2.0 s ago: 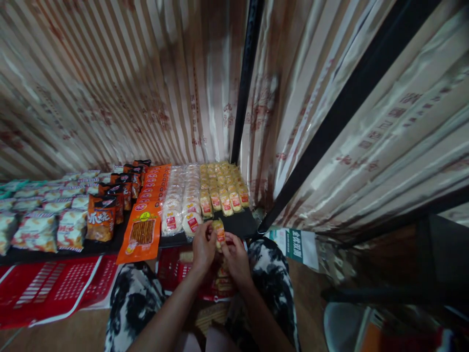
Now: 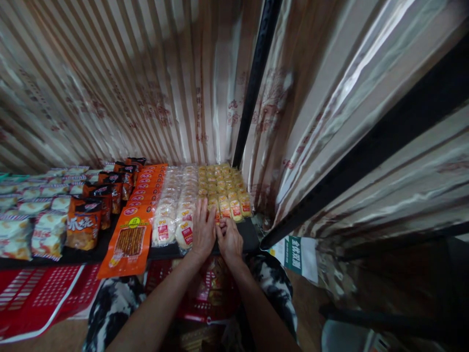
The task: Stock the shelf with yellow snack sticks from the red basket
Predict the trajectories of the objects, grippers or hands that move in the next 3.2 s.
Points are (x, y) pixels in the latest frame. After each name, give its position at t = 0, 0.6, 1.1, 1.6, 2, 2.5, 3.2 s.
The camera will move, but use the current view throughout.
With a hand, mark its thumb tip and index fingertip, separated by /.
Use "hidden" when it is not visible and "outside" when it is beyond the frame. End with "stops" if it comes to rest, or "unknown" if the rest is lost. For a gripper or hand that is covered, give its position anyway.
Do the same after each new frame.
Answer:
left hand: (213, 220)/(216, 207) (221, 222)/(219, 206) (226, 216)/(222, 201) stops
right hand: (219, 226)/(219, 224) (234, 213)/(240, 201) (233, 205)/(240, 192) (229, 201)/(239, 191) (229, 201)/(239, 190) (231, 201)/(241, 192) (234, 206)/(245, 196)

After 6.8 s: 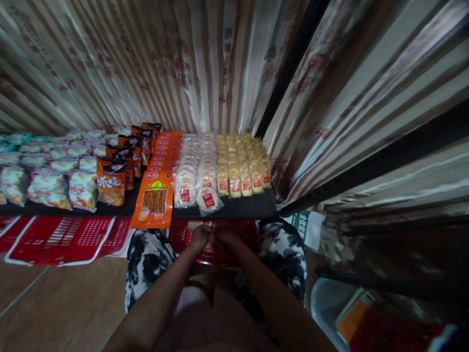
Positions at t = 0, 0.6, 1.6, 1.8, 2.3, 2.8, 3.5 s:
yellow snack stick pack: (211, 236) (212, 233) (225, 234) (228, 231) (236, 209) (232, 197) (225, 190)
left hand: (207, 233)/(211, 233) (206, 227)/(209, 227) (219, 229)/(223, 227) (221, 228)/(225, 222) (221, 223)/(229, 214) (211, 217)/(219, 210) (215, 213)/(225, 201)
right hand: (216, 233)/(214, 237) (214, 241)/(211, 237) (224, 246)/(226, 242) (226, 242)/(228, 236) (235, 218)/(240, 209) (230, 204)/(238, 192) (227, 198)/(233, 186)

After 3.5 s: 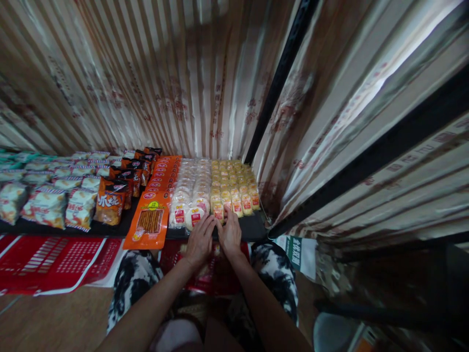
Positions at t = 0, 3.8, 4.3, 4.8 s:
yellow snack stick pack: hidden hidden (204, 254) (220, 260)
left hand: (208, 234)/(217, 221) (205, 254)/(207, 254) (199, 253)/(200, 249) (212, 265)/(214, 259)

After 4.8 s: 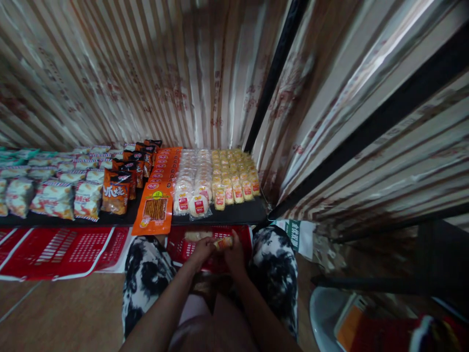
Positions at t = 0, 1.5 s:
yellow snack stick pack: (224, 242) (243, 204)
left hand: (217, 248)/(218, 243) (244, 213)/(243, 207)
right hand: (228, 247)/(229, 231) (252, 215)/(250, 205)

